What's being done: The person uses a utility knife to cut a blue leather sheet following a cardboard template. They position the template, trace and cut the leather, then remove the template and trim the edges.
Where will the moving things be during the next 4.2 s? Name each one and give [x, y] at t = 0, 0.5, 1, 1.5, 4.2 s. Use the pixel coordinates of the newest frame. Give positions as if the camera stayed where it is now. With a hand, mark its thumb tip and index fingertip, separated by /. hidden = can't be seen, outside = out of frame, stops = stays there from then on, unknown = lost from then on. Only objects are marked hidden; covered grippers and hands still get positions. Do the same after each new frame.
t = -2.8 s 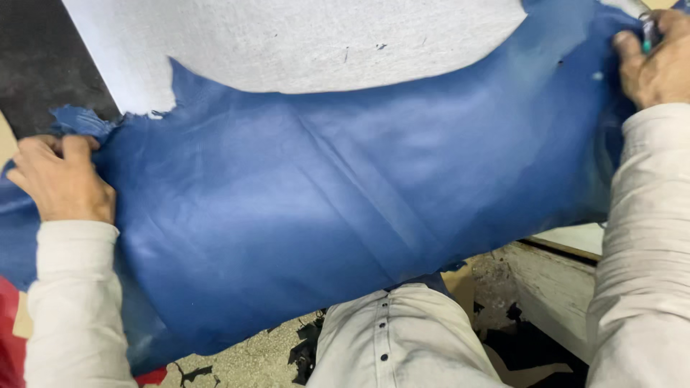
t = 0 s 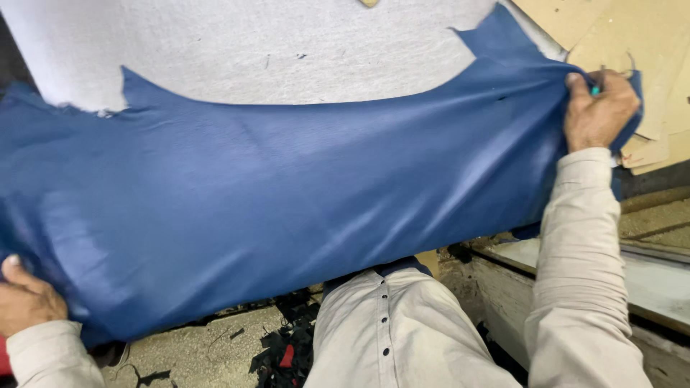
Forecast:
large blue leather sheet: [302, 194] [328, 188] [339, 182] [362, 182] [390, 162]
teal utility knife: [595, 86] [629, 92] [666, 99] outside [527, 155]

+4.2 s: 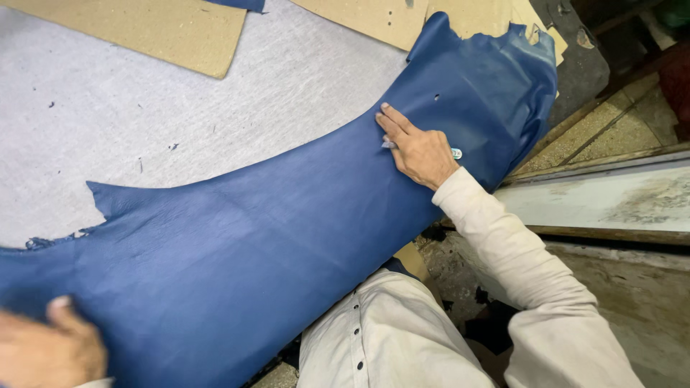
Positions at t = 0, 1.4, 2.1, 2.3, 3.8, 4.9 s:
teal utility knife: [420, 149] outside outside outside outside [414, 190]
long cardboard strip template: hidden hidden hidden hidden [297, 6] [316, 182]
triangular cardboard template: hidden outside outside outside [144, 111] [144, 111]
left hand: [130, 281]/[32, 277] [271, 185]/[212, 173] [274, 191]/[214, 187] [272, 186]/[211, 183] [348, 226]/[298, 192] [256, 279]/[215, 255]
right hand: [396, 127]/[391, 100] outside outside outside [470, 12]/outside [367, 188]/[383, 146]

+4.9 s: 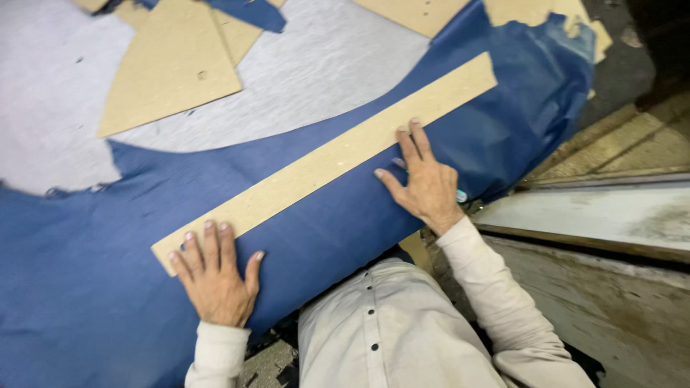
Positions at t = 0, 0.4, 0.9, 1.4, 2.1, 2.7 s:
teal utility knife: [429, 180] [425, 169] [428, 173] [437, 112] [423, 107] [424, 142]
long cardboard strip template: [329, 162] [323, 148] [324, 145] [348, 130] [336, 140] [314, 158]
left hand: [261, 253]/[223, 224] [251, 246]/[213, 217] [224, 244]/[192, 225] [166, 261]/[150, 253] [166, 262]/[144, 252] [165, 269]/[140, 256]
right hand: [380, 173]/[402, 131] [370, 166]/[396, 117] [390, 164]/[406, 121] [423, 107]/[418, 81] [408, 118]/[399, 84] [418, 140]/[413, 113]

